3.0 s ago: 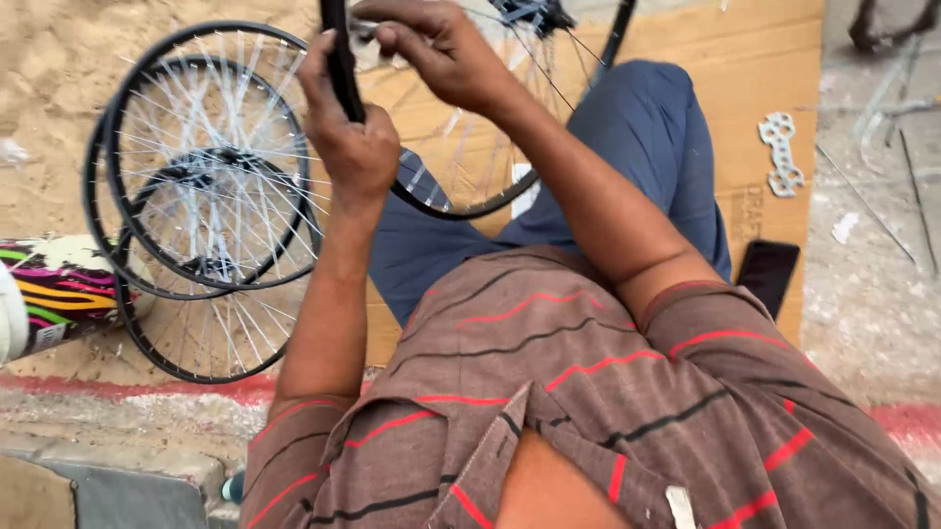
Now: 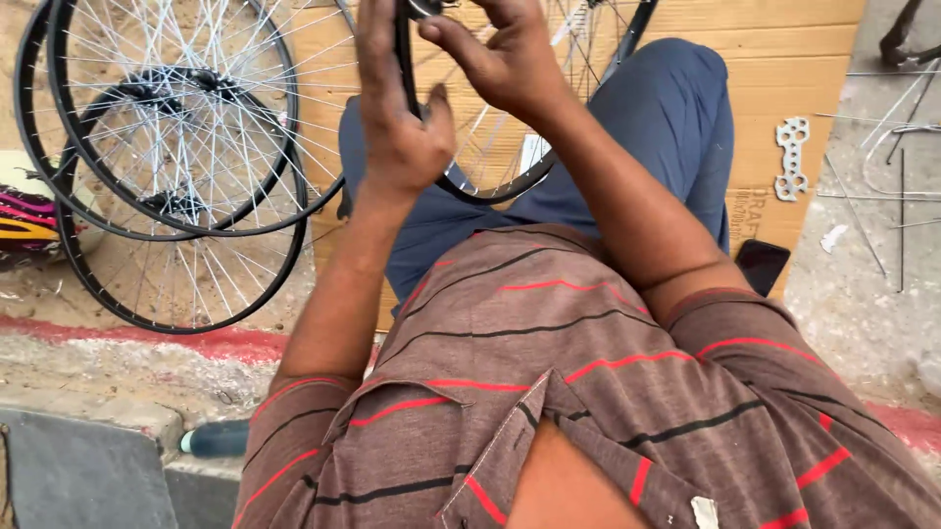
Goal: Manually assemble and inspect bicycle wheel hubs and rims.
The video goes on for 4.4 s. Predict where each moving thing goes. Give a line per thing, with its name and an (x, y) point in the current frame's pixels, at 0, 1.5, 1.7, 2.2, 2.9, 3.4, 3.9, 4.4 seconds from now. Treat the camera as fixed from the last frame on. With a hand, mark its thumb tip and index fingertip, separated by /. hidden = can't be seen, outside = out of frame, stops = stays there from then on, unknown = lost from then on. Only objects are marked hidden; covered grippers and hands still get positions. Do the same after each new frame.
black-rimmed spoked bicycle wheel: (559, 18) (561, 8) (562, 1) outside (567, 6) outside (652, 56) (645, 42)
round metal spoke wrench: hidden hidden (413, 19) (406, 27) (400, 20) (506, 23) (483, 56) (422, 31)
left hand: (423, 83)/(378, 9) (386, 92)/outside (385, 97)/(371, 4) (379, 99)/(360, 4) (382, 97)/outside (479, 96)/(423, 31) (435, 81)/(417, 27) (426, 82)/(406, 28)

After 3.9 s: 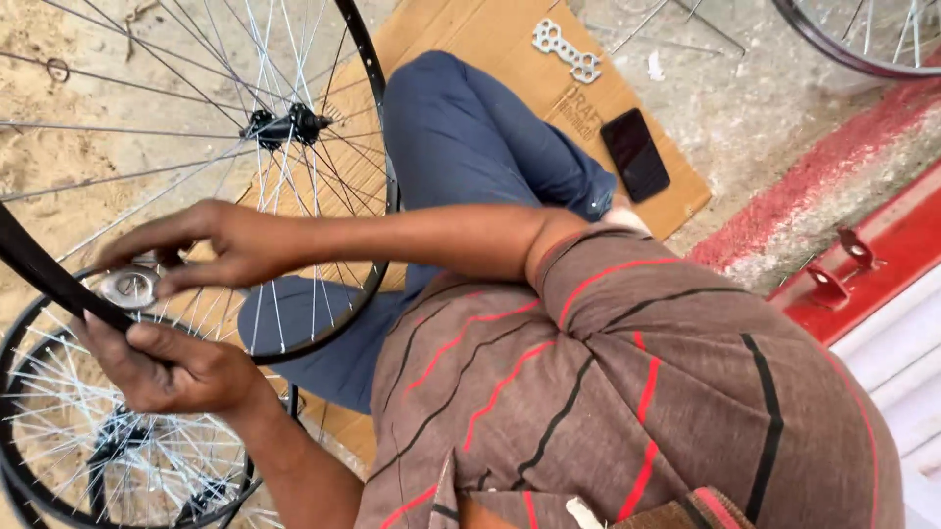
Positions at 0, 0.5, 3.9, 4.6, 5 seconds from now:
black-rimmed spoked bicycle wheel: (279, 126) (266, 122) (235, 274) (198, 214) (199, 211)
round metal spoke wrench: (129, 285) (110, 287) (170, 257) (116, 314) (157, 299)
left hand: (128, 326)/(83, 305) (124, 332)/(79, 312) (92, 327)/(68, 301) (89, 326)/(51, 301) (101, 328)/(67, 298)
right hand: (140, 294)/(95, 277) (136, 292)/(95, 275) (165, 245)/(172, 240) (148, 316)/(112, 305) (162, 306)/(146, 288)

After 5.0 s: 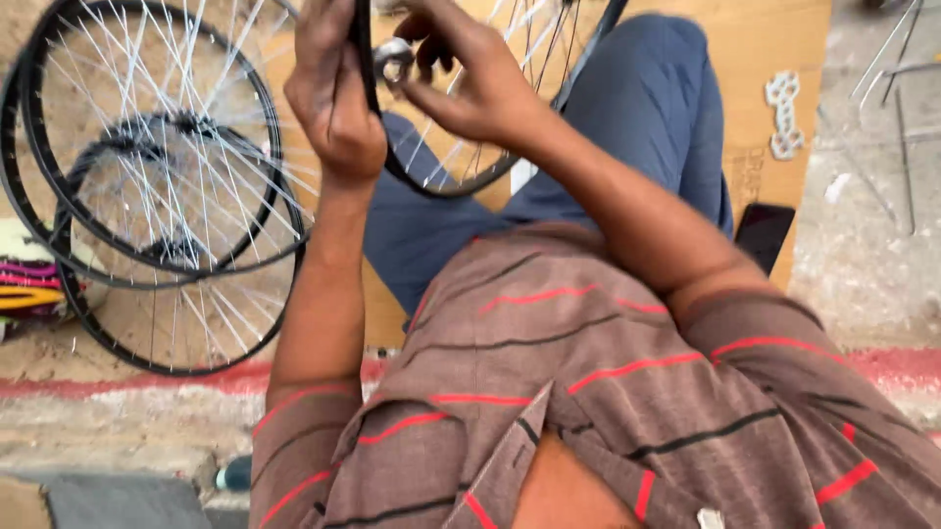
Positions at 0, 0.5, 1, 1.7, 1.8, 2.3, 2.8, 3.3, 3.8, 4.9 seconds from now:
black-rimmed spoked bicycle wheel: (518, 22) outside (563, 13) (548, 1) outside outside outside outside outside outside
round metal spoke wrench: (393, 62) outside (412, 21) (414, 7) outside (423, 7) outside outside outside outside
left hand: (337, 43)/outside (380, 88)/outside (386, 102)/(364, 1) (390, 92)/outside (376, 83)/outside (393, 96)/outside (412, 85)/outside (401, 88)/outside (436, 84)/outside (414, 98)/(368, 22)
right hand: (389, 72)/(395, 44) outside (415, 31)/outside (402, 26)/outside (408, 44)/outside (416, 26)/outside outside (445, 22)/outside outside outside

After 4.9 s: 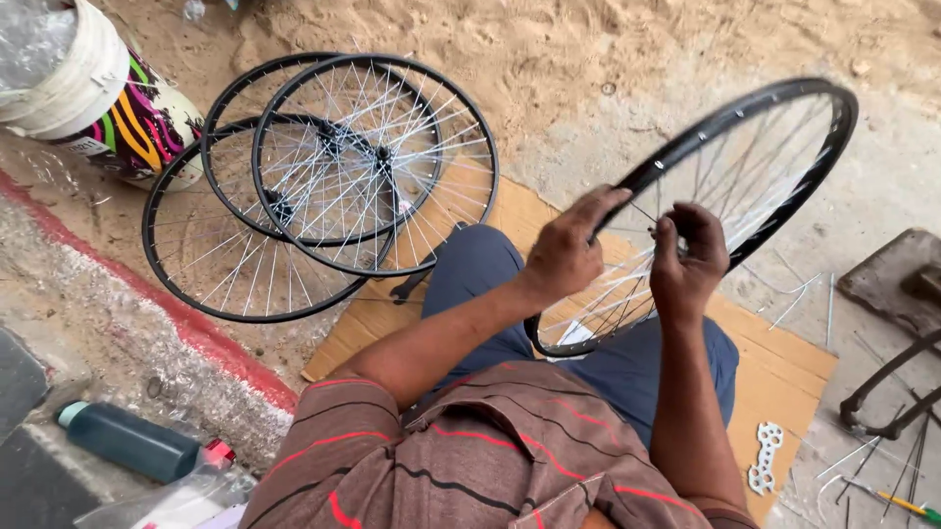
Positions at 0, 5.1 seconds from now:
black-rimmed spoked bicycle wheel: (698, 213) (662, 285)
left hand: (586, 234)/(613, 185) (624, 231)/(656, 199)

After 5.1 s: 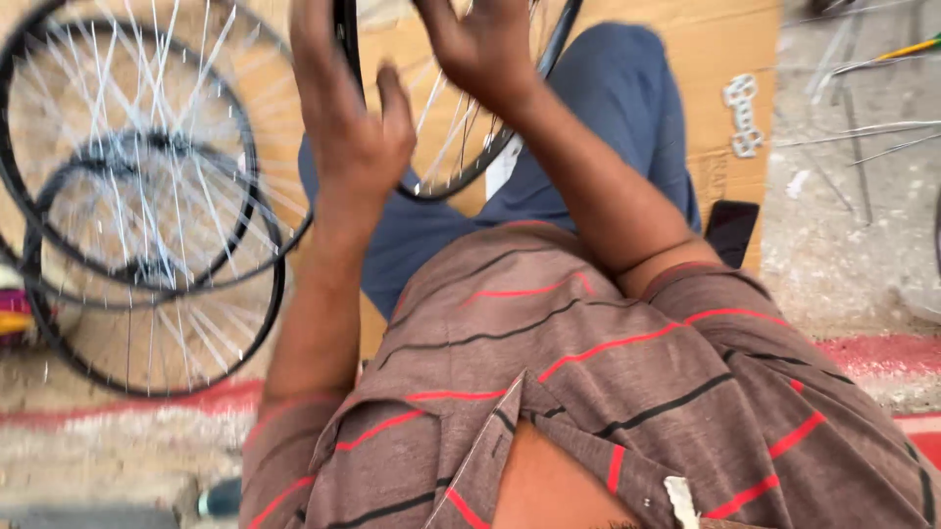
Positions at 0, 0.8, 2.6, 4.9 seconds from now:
black-rimmed spoked bicycle wheel: (463, 96) outside (494, 37) (415, 97)
left hand: (377, 70)/(337, 13) (398, 101)/(355, 44) (325, 69)/(325, 17) (209, 64)/(246, 61)

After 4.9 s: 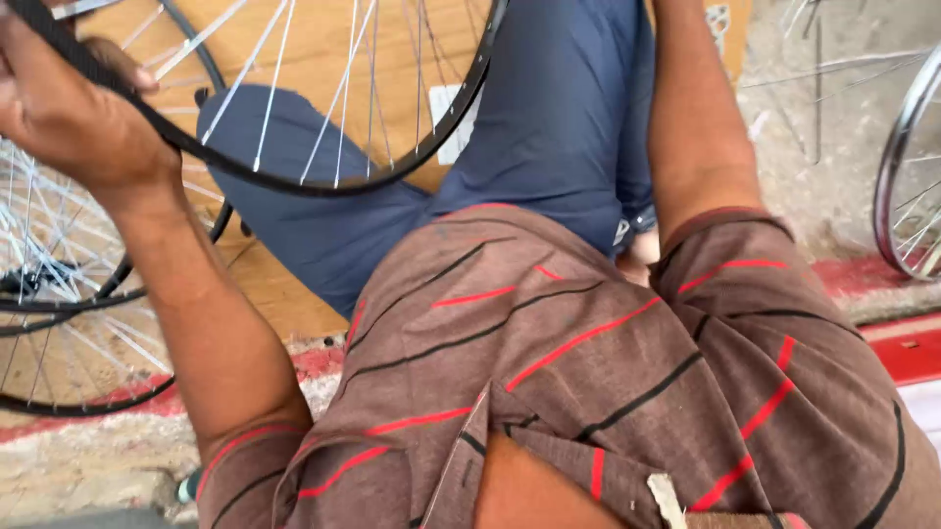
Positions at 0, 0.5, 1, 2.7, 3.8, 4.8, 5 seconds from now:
black-rimmed spoked bicycle wheel: (316, 44) (331, 42) (292, 74) (324, 94) (391, 0) outside outside
round metal spoke wrench: hidden hidden (333, 9) (290, 10) (230, 35) (218, 39) (215, 8)
left hand: (5, 19)/(64, 10) (117, 35)/(164, 52) (121, 37)/(172, 44) (153, 40)/(159, 1) (156, 25)/(174, 4) (140, 28)/outside outside

